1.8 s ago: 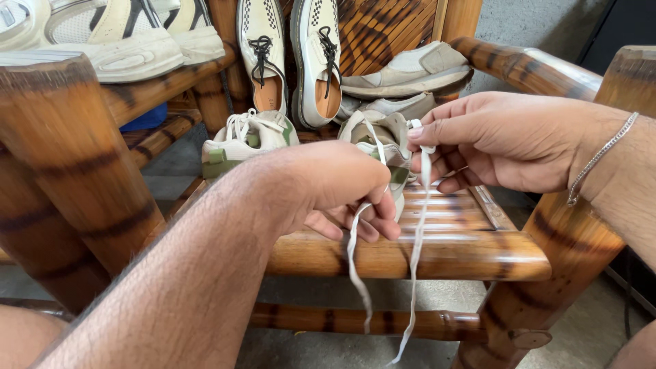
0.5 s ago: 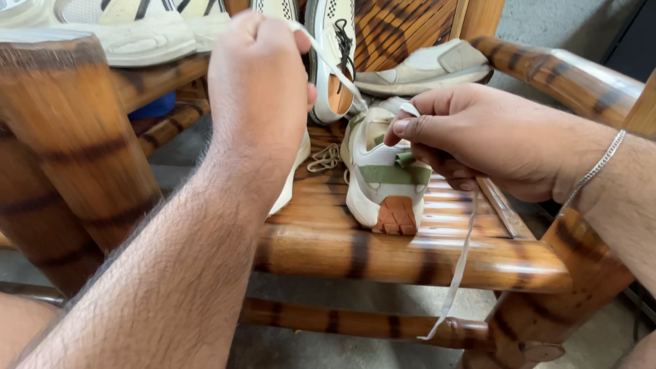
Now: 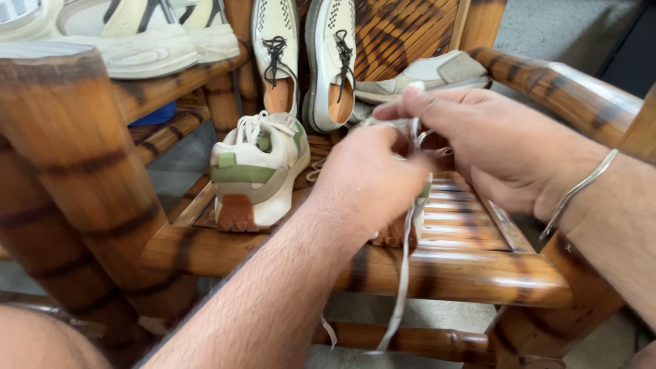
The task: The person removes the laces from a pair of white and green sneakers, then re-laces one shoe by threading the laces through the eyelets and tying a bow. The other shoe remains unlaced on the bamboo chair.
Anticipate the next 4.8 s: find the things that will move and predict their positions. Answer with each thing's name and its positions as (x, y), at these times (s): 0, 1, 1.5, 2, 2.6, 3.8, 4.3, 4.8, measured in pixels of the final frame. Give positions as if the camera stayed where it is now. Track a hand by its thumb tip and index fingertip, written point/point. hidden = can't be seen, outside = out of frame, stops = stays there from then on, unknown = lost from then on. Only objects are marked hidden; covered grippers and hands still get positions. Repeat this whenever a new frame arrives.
white and green sneaker: (402, 190) (402, 190) (402, 190) (399, 182) (395, 226) (369, 233) (373, 225) (389, 234)
white shoelace: (410, 210) (457, 142) (485, 196) (483, 244) (483, 244) (461, 248) (459, 241) (471, 252)
left hand: (434, 160)/(420, 159) (445, 115)/(449, 152) (508, 288)/(483, 291) (385, 141)/(360, 141) (364, 160)/(348, 147) (344, 158)/(341, 163) (354, 127)/(361, 152) (349, 145)/(354, 150)
right hand: (408, 94)/(378, 123) (469, 98)/(453, 105) (486, 115)/(479, 119) (405, 140)/(417, 147) (419, 180)/(428, 175) (366, 152)/(371, 151) (364, 150)/(372, 158) (378, 143)/(395, 148)

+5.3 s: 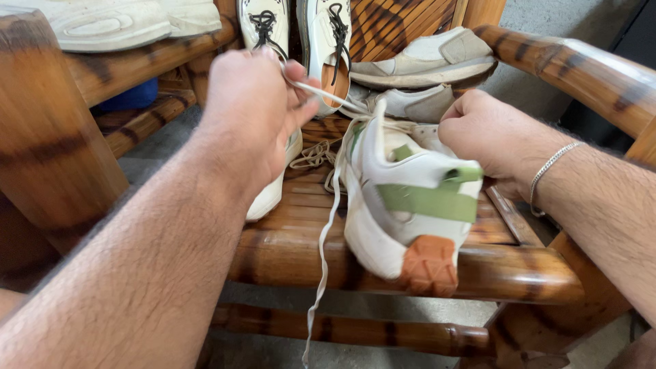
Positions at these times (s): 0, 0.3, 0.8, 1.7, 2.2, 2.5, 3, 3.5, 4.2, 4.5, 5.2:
white and green sneaker: (410, 200) (413, 185) (411, 188) (414, 182) (424, 182) (426, 185) (433, 175) (438, 178) (441, 200) (416, 206) (420, 203)
white shoelace: (328, 97) (318, 122) (347, 176) (326, 164) (345, 199) (354, 220) (365, 215) (392, 234) (305, 79) (323, 172) (396, 130)
left hand: (264, 63)/(278, 62) (210, 18)/(219, 31) (318, 120)/(315, 132) (324, 184)/(283, 216) (416, 286)/(376, 294) (386, 315)/(372, 340) (335, 223)/(418, 295) (390, 280)/(425, 343) (262, 31)/(288, 57) (350, 14)/(367, 56) (461, 70)/(450, 112)
right hand: (445, 132)/(438, 136) (452, 131)/(451, 136) (427, 141)/(429, 160) (438, 138)/(452, 108) (457, 136)/(459, 99) (464, 132)/(466, 99) (468, 131)/(468, 100) (465, 133)/(460, 116) (455, 142)/(442, 144) (425, 134)/(415, 155) (451, 87)/(437, 92)

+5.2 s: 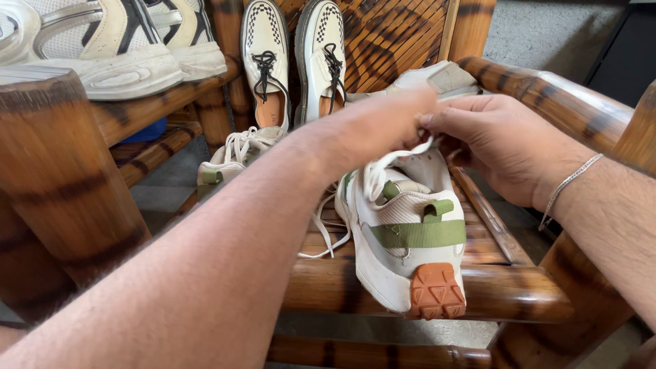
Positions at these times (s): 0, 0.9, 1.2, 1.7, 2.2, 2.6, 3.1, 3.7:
white shoelace: (374, 169) (362, 184) (359, 196) (349, 211) (348, 205) (349, 201) stops
left hand: (436, 110)/(432, 144) (390, 111)/(389, 126) (386, 134)/(381, 157) (422, 151)/(406, 156) (411, 139)/(401, 148) (403, 125)/(395, 135) (389, 139)/(395, 141) (398, 148)/(400, 139)
right hand: (431, 122)/(419, 127) (431, 150)/(430, 166) (429, 150)/(426, 168) (422, 153)/(421, 171) (419, 153)/(419, 168) (418, 153)/(418, 167) stops

